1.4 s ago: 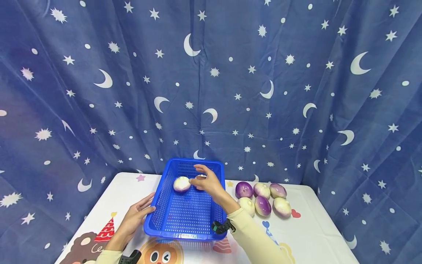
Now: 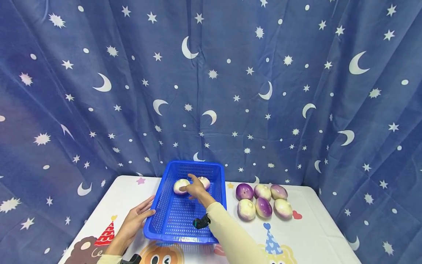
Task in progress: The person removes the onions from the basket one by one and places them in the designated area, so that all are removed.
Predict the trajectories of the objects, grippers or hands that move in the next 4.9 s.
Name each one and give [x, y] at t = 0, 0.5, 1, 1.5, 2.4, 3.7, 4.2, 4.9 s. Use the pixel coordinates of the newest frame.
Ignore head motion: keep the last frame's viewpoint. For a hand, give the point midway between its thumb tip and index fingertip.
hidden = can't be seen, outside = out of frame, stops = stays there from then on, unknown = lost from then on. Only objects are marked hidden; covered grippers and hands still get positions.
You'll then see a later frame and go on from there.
white and purple onion: [181, 186] [181, 187] [179, 192] [177, 200] [168, 190] [180, 189] [198, 191] [217, 200]
right hand: [184, 182] [182, 186] [181, 192] [177, 197] [168, 187] [183, 185] [201, 187] [220, 196]

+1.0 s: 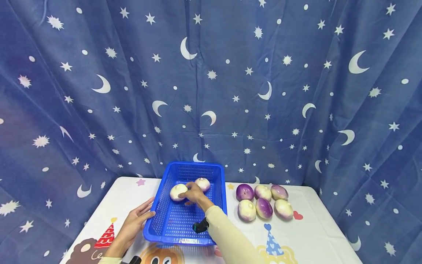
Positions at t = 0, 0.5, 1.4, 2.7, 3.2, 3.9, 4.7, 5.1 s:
white and purple onion: [179, 193] [177, 201] [167, 191] [179, 190] [197, 192] [216, 201] [244, 212] [247, 223]
right hand: [181, 193] [177, 198] [168, 188] [182, 186] [201, 188] [220, 197] [247, 208] [251, 217]

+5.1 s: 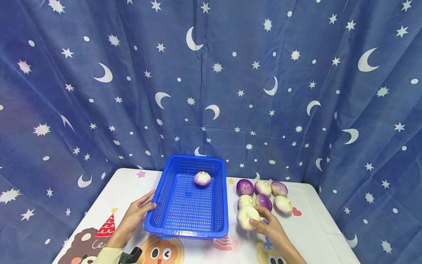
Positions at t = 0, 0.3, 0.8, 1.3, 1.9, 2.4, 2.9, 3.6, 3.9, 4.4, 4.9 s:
white and purple onion: [248, 219] [249, 221] [250, 224] [250, 227] [253, 228] stops
right hand: [251, 212] [252, 215] [253, 219] [254, 222] [265, 210] [257, 198] [242, 190] [220, 177] [210, 173] [202, 167] [201, 165]

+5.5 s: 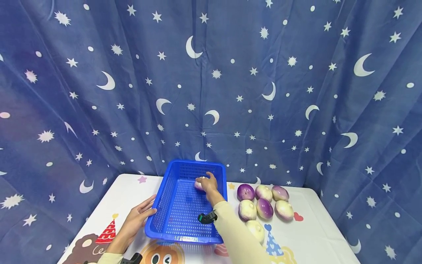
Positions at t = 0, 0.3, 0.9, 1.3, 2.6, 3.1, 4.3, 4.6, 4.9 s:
pale pinkish-purple onion: [201, 184] [202, 184] [197, 189] [194, 188] [196, 182] [204, 187] [248, 206] [258, 209] [265, 217]
right hand: [202, 175] [202, 177] [195, 185] [192, 183] [195, 178] [204, 184] [250, 202] [259, 206] [266, 211]

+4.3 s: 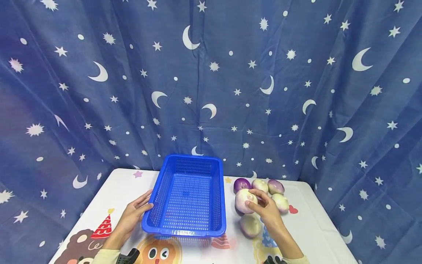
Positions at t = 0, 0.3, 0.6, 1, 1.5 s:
pale pinkish-purple onion: [246, 201] [255, 204] [262, 212] [266, 216] [271, 219]
right hand: [247, 196] [256, 200] [262, 205] [268, 210] [273, 214]

